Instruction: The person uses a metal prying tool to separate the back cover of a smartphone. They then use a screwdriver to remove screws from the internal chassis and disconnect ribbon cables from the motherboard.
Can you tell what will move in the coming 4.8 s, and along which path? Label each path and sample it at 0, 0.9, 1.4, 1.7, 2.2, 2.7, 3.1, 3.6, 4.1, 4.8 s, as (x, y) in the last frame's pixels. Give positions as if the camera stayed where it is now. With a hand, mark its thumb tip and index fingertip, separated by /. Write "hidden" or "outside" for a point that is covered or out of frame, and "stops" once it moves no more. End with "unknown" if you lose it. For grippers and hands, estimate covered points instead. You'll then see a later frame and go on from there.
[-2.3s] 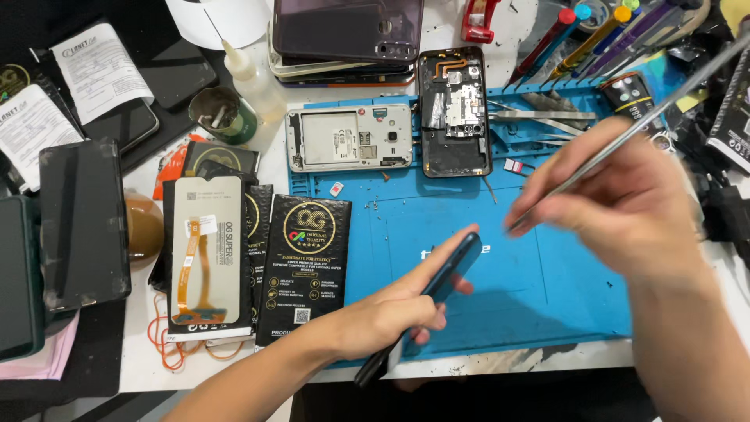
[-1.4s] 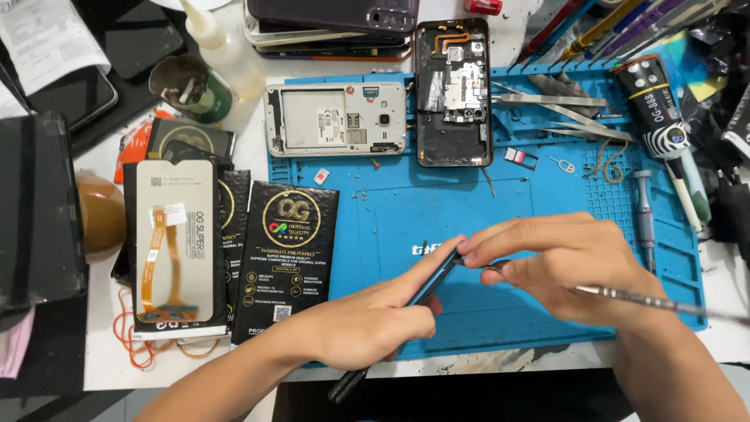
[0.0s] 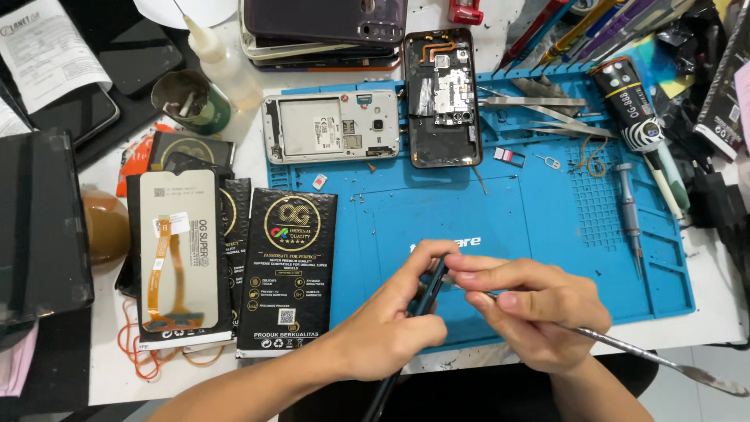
dark blue Vivo smartphone: (408, 334) (387, 331) (392, 341) (389, 335) (390, 304) (408, 241) (416, 262) (394, 256) (395, 268) (431, 294)
metal prying tool: (615, 342) (661, 331) (628, 282) (620, 263) (480, 210) (529, 189) (611, 178) (600, 276) (526, 316) (624, 305)
left hand: (436, 325)/(461, 267) (425, 325)/(459, 265) (437, 355)/(481, 280) (436, 349)/(480, 278) (428, 264)/(449, 233) (360, 207)/(355, 211) (417, 279)/(395, 238) (432, 277)/(387, 242) (442, 263)/(373, 281) (492, 316)/(390, 268)
right hand: (477, 308)/(503, 305) (561, 311)/(598, 301) (523, 295)/(562, 283) (517, 288)/(550, 273) (447, 261)/(497, 245) (499, 287)/(550, 243) (570, 195)/(553, 189) (517, 278)/(554, 277) (495, 302)/(510, 300) (520, 320)/(549, 318)

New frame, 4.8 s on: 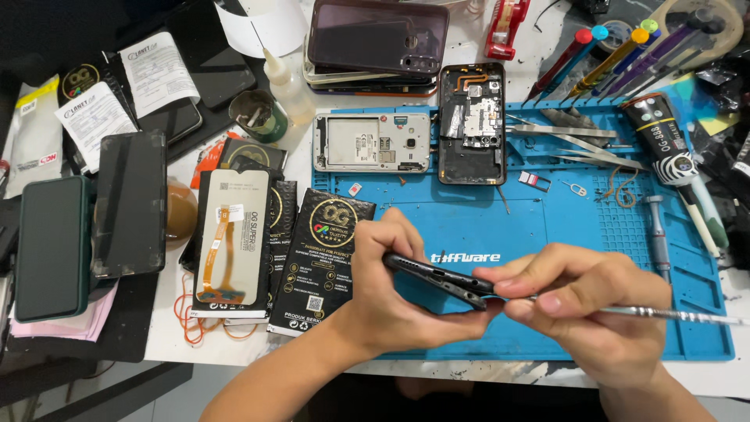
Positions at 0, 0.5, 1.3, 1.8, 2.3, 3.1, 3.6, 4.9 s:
dark blue Vivo smartphone: (438, 281) (456, 271) (465, 286) (454, 278) (451, 272) (451, 272) (456, 279) (463, 284)
metal prying tool: (615, 309) (641, 308) (610, 237) (572, 297) (533, 327) (553, 304) (602, 209) (639, 258)
left hand: (492, 308)/(405, 254) (505, 291)/(432, 211) (505, 303)/(470, 232) (473, 295)/(457, 233) (486, 279)/(454, 220) (475, 290)/(453, 219) (482, 292)/(464, 220) (464, 299)/(443, 291)
right hand: (521, 319)/(543, 314) (570, 310)/(602, 297) (523, 261)/(555, 254) (486, 265)/(491, 272) (471, 268)/(477, 263) (481, 254)/(483, 263) (491, 243)/(517, 239) (535, 278)/(544, 282)

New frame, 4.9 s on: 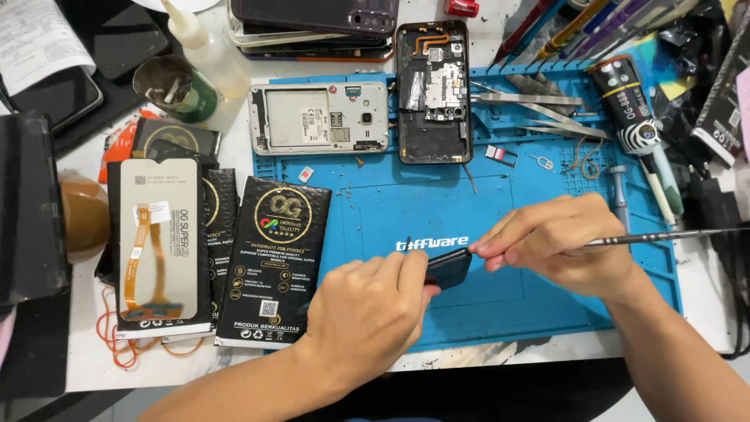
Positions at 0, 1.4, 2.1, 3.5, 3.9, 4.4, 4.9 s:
dark blue Vivo smartphone: (431, 272) (424, 277) (443, 265) (424, 261) (423, 261) (459, 252) (464, 255)
metal prying tool: (615, 240) (556, 237) (630, 264) (527, 354) (534, 341) (485, 381) (472, 386)
left hand: (433, 288)/(410, 282) (436, 313)/(407, 257) (412, 286)/(413, 269) (415, 280)/(414, 271) (398, 288)/(406, 265) (428, 289)/(429, 269) (408, 292)/(423, 275)
right hand: (509, 266)/(517, 269) (468, 270)/(483, 272) (535, 278)/(554, 265) (432, 289)/(439, 293) (434, 283)/(449, 292) (427, 311)/(430, 312) (406, 330)/(408, 320)

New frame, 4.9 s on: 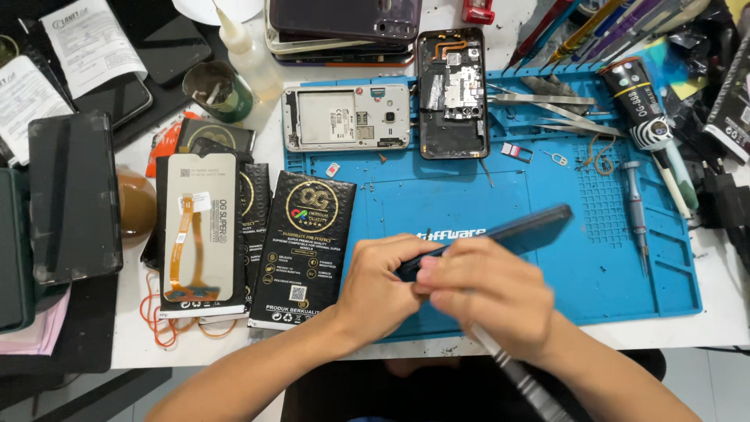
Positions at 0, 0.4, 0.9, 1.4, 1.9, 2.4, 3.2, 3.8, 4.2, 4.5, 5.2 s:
dark blue Vivo smartphone: (486, 240) (463, 253) (436, 208) (456, 183) (466, 204) (480, 197) (473, 210) (482, 210) (482, 212) (483, 212) (460, 210)
metal prying tool: (498, 354) (683, 328) (492, 136) (493, 178) (482, 194) (498, 219) (571, 175) (636, 137) (655, 129) (657, 129) (591, 126)
left hand: (432, 276)/(447, 260) (445, 252)/(436, 252) (381, 196)/(379, 178) (508, 260)/(415, 149) (476, 277)/(446, 142) (485, 278)/(471, 187) (475, 290)/(452, 190) (474, 289)/(443, 192) (472, 284)/(432, 189) (468, 278)/(435, 188) (418, 262)/(431, 176)
right hand: (434, 303)/(436, 295) (574, 269)/(591, 280) (539, 220)/(532, 203) (496, 285)/(509, 238) (475, 296)/(488, 251) (467, 296)/(449, 186) (478, 305)/(441, 195) (549, 220)/(595, 208) (548, 195)/(602, 202) (544, 192)/(598, 195) (527, 198)/(574, 177)

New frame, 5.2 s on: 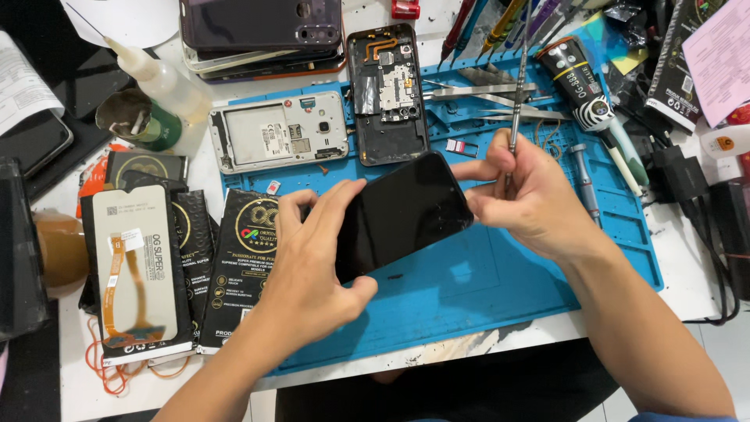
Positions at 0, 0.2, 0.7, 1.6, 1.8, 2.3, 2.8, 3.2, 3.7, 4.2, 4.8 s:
dark blue Vivo smartphone: (396, 218) (393, 221) (393, 218) (393, 230) (392, 230) (393, 225) (394, 225) (382, 222) (382, 221) (359, 204) (398, 277)
metal prying tool: (516, 117) (506, 125) (497, 119) (464, 131) (464, 136) (470, 141) (473, 140) (509, 122) (513, 114) (472, 154) (472, 161)
left hand: (360, 276)/(360, 187) (353, 275)/(366, 183) (363, 274)/(357, 184) (369, 279)/(362, 192) (372, 277)/(362, 192) (359, 268)/(367, 198) (357, 269)/(367, 198) (333, 256)/(320, 252) (335, 233)/(402, 242) (308, 208)/(393, 206) (361, 251)/(399, 299)
right hand: (463, 198)/(508, 171) (466, 217)/(501, 178) (479, 221)/(498, 176) (458, 227)/(477, 185) (460, 224)/(477, 184) (469, 213)/(473, 176) (468, 200)/(474, 172) (465, 201)/(512, 182) (463, 196)/(515, 178) (481, 167)/(485, 175) (440, 281)/(401, 207)

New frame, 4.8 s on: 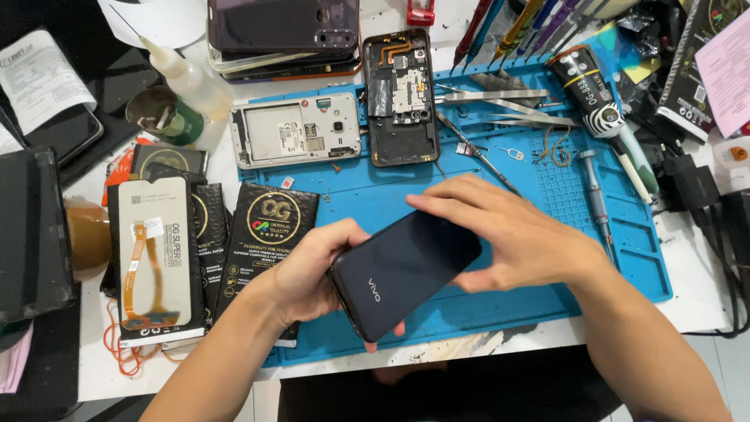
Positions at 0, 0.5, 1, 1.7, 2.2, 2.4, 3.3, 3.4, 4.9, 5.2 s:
dark blue Vivo smartphone: (405, 272) (391, 221) (388, 222) (369, 213) (370, 210) (365, 208) (353, 217) (350, 222) (391, 215) (417, 246)
left hand: (371, 246)/(406, 294) (388, 249)/(356, 154) (378, 239)/(359, 172) (355, 200)/(285, 176) (357, 198)/(290, 174) (344, 193)/(282, 173) (313, 210)/(270, 191) (310, 216)/(271, 201) (321, 238)/(296, 206) (371, 303)/(339, 202)
right hand: (446, 279)/(411, 204) (431, 296)/(406, 213) (427, 289)/(393, 215) (455, 254)/(411, 229) (456, 269)/(420, 227) (450, 257)/(417, 225) (448, 255)/(417, 226) (449, 257)/(419, 225) (453, 282)/(424, 209) (486, 283)/(433, 218)

